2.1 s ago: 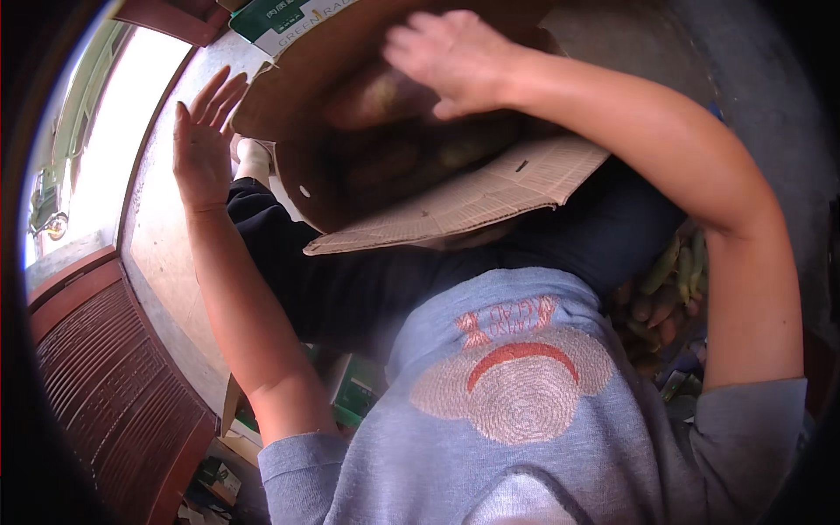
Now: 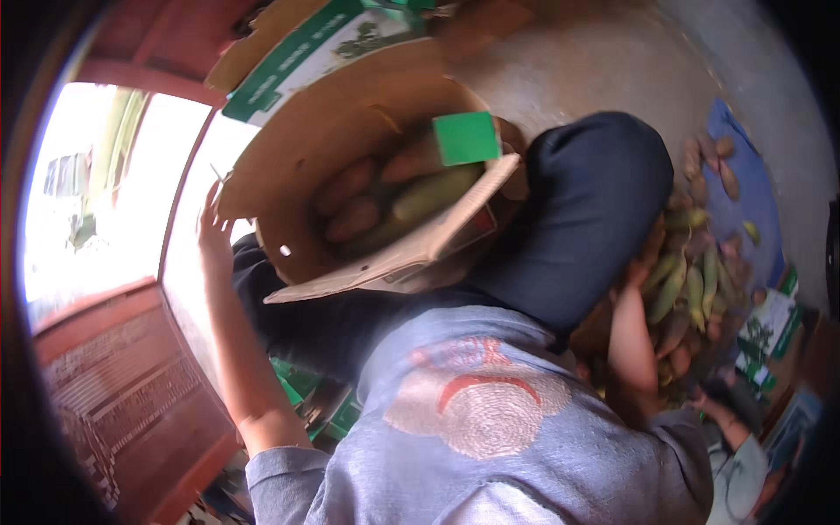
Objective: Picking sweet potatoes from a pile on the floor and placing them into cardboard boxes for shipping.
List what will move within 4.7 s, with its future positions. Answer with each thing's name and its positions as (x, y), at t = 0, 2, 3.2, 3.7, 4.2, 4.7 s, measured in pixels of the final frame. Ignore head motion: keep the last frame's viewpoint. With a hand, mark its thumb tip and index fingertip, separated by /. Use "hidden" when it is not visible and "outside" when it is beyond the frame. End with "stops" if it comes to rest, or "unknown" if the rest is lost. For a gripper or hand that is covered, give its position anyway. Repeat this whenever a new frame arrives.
green cardboard box: (374, 184) (206, 363) (199, 361) stops
green cardboard box: (302, 55) (302, 55) (302, 55) (307, 49) (300, 82) (335, 100)
reddish sweet potato: (417, 159) (216, 340) hidden hidden hidden hidden
left hand: (203, 209)/(211, 189) (177, 374)/(177, 372) (235, 170)/(219, 140) (279, 93)/(278, 76) (220, 71)/(220, 75) (262, 189)/(275, 165)
right hand: (634, 241)/(639, 243) (222, 357)/(226, 356) (307, 56)/(300, 47) (316, 1)/outside outside outside

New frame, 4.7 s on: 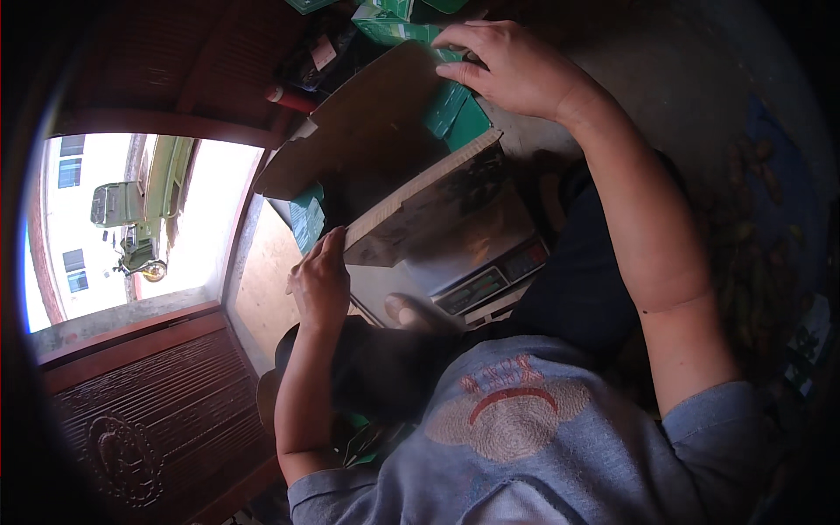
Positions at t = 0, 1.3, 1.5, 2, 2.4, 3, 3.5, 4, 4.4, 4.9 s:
green cardboard box: (387, 164) (425, 216) (425, 216) (425, 216) (425, 216) (423, 228) (433, 241) (428, 243) (433, 221) (433, 221)
left hand: (330, 250)/(340, 229) (279, 258)/(274, 235) (261, 240)/(264, 214) (227, 261)/(209, 243) (244, 203)/(240, 183) (330, 210)/(326, 182) (332, 213)/(332, 207) (328, 215)/(331, 211) (331, 219)/(332, 196) (250, 229)/(252, 209)
right hand: (443, 68)/(442, 42) (705, 143)/(708, 120) (681, 264)/(692, 250) (636, 290)/(639, 293) (659, 307)/(660, 309) (689, 143)/(681, 56) (420, 258)/(416, 230) (413, 250)/(406, 235) (398, 228)/(379, 197) (714, 231)/(722, 221)

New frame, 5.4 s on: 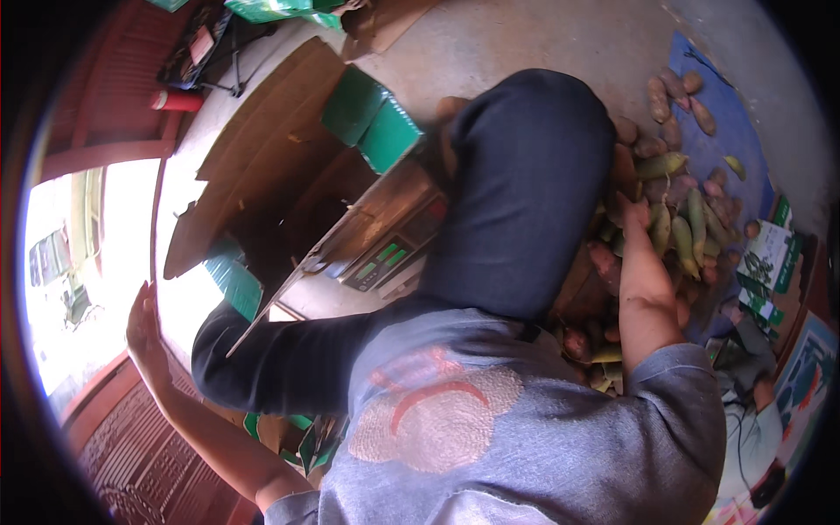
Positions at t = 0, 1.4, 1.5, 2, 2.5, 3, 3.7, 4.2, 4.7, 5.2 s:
green cardboard box: (299, 197) (281, 226) (281, 227) (284, 229) (289, 228) (297, 218) (295, 207) (287, 204) (306, 198) (316, 225)
large purple-patched sweet potato: (622, 175) (212, 229) (232, 236) (343, 172) hidden hidden hidden hidden hidden hidden
long green sweet potato: hidden hidden hidden hidden hidden hidden (594, 202) (594, 202) (612, 207) (635, 177)
left hand: (146, 301)/(144, 284) (202, 281)/(196, 259) (197, 285)/(193, 258) (191, 289)/(182, 247) (191, 293)/(181, 244) (195, 288)/(186, 240) (188, 281)/(182, 245) (192, 279)/(184, 247) (191, 275)/(189, 242) (222, 311)/(218, 275)
right hand: (618, 194)/(646, 197) (300, 207)/(264, 119) (284, 226)/(270, 155) (345, 194)/(355, 158) (360, 180)/(347, 155) outside (539, 233)/(538, 224) (564, 225)/(565, 205) (586, 220)/(586, 213) (721, 268)/(718, 253)

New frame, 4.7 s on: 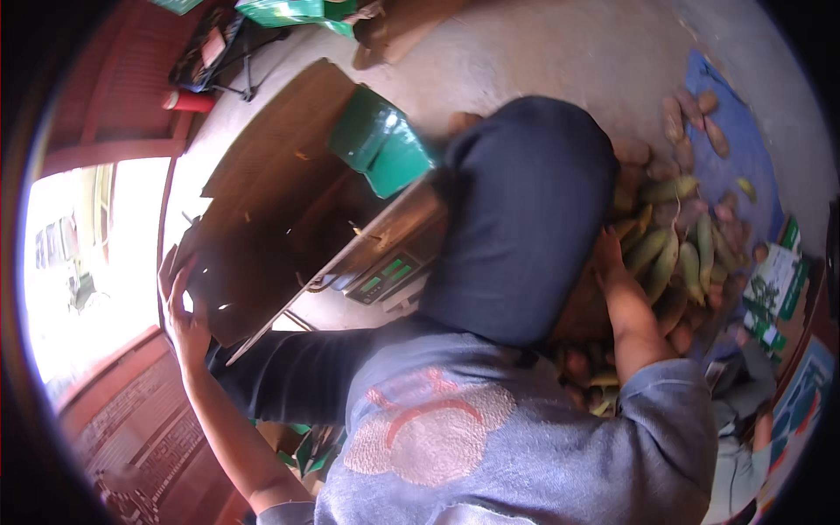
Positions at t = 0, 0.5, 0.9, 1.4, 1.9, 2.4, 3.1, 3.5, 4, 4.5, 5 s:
green cardboard box: (308, 217) (314, 244) (291, 234) (286, 239) (287, 241) (297, 231) (309, 217) (309, 217) (309, 217) (309, 217) (298, 227)
long green sweet potato: (619, 231) (644, 203) (667, 174) (330, 59) hidden hidden hidden hidden hidden hidden hidden
green sweet potato with root tail: (583, 206) (583, 206) (583, 206) (583, 206) (583, 206) (583, 206) (583, 206) (590, 208) (586, 179) (572, 109) outside
left hand: (195, 288)/(193, 256) (225, 320)/(221, 287) (193, 308)/(189, 260) (193, 311)/(183, 267) (191, 309)/(178, 269) (193, 303)/(186, 261) (153, 292)/(154, 264) (158, 301)/(158, 287) (158, 306)/(156, 293) (155, 244)/(152, 222) (188, 247)/(184, 228)
right hand: (592, 243)/(593, 236) (725, 299)/(723, 283) (671, 155)/(676, 154) (285, 149)/(261, 56) (269, 256)/(236, 243) (686, 40)/(681, 16) (557, 250)/(560, 236) (572, 217)/(578, 194) (558, 248)/(556, 233) (665, 179)/(674, 163) unknown

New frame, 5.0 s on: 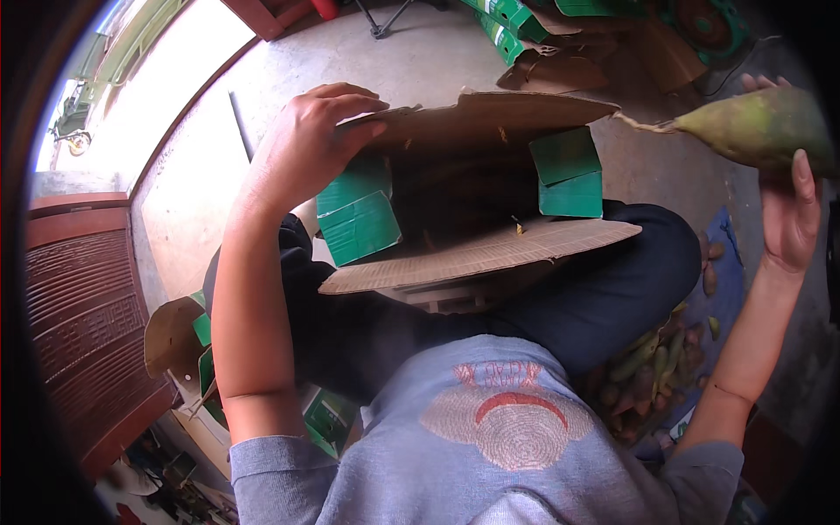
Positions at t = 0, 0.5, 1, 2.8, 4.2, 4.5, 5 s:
green cardboard box: (459, 190) (457, 200) (464, 208) (482, 183) (459, 205) (456, 204) (463, 202)
green sweet potato with root tail: (755, 129) (446, 191) hidden hidden hidden hidden hidden
left hand: (376, 125)/(380, 102) (357, 124)/(357, 119) (357, 129)/(360, 117) (334, 42)/(336, 25) (380, 135)/(376, 120) (375, 136)/(372, 122) (371, 133)/(366, 120)
right hand: (804, 140)/(775, 77) (467, 214)/(451, 172) (537, 182)/(519, 138) (585, 167)/(595, 161) (451, 223)/(435, 193) (454, 198)/(437, 178) (634, 120)/(623, 83)

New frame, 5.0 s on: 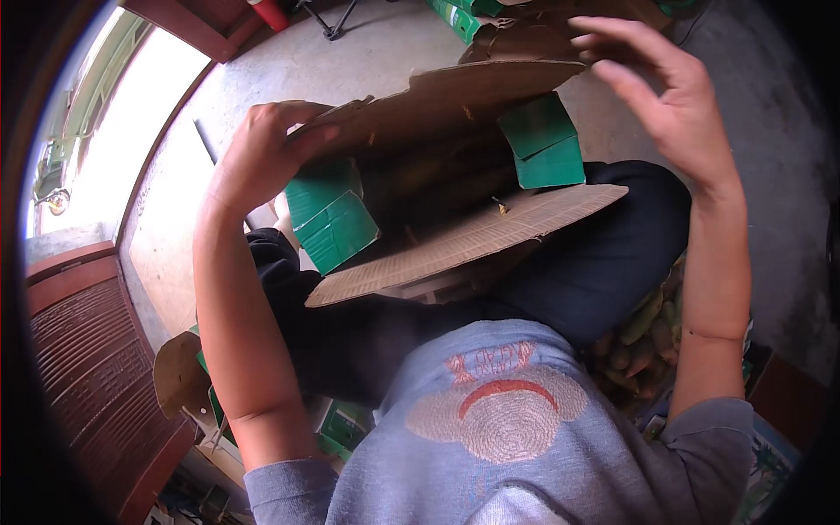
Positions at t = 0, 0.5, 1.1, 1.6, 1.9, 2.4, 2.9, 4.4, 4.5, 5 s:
green cardboard box: (440, 184) (453, 166) (453, 166) (453, 166) (453, 166) (453, 166) (453, 166) (437, 177) (444, 175) (410, 165)
plump green sweet potato: hidden hidden (614, 257) (618, 261) (610, 278) (659, 232) (749, 113) (460, 144) stops
left hand: (330, 128)/(324, 116) (322, 71)/(339, 67) (236, 81)/(259, 76) (249, 74)/(264, 73) (260, 75)/(268, 74) (270, 65)/(286, 68) (360, 107)/(358, 76) (323, 118)/(320, 105) (327, 112)/(325, 102) (228, 98)/(248, 82)
right hand: (602, 66)/(584, 30) (671, 249)/(669, 238) (586, 253)/(598, 241) (602, 253)/(608, 235) (589, 274)/(590, 264) (625, 250)/(635, 243) (790, 132)/(777, 101) (637, 56)/(621, 30) (746, 83)/(739, 66) (618, 239)/(618, 234)

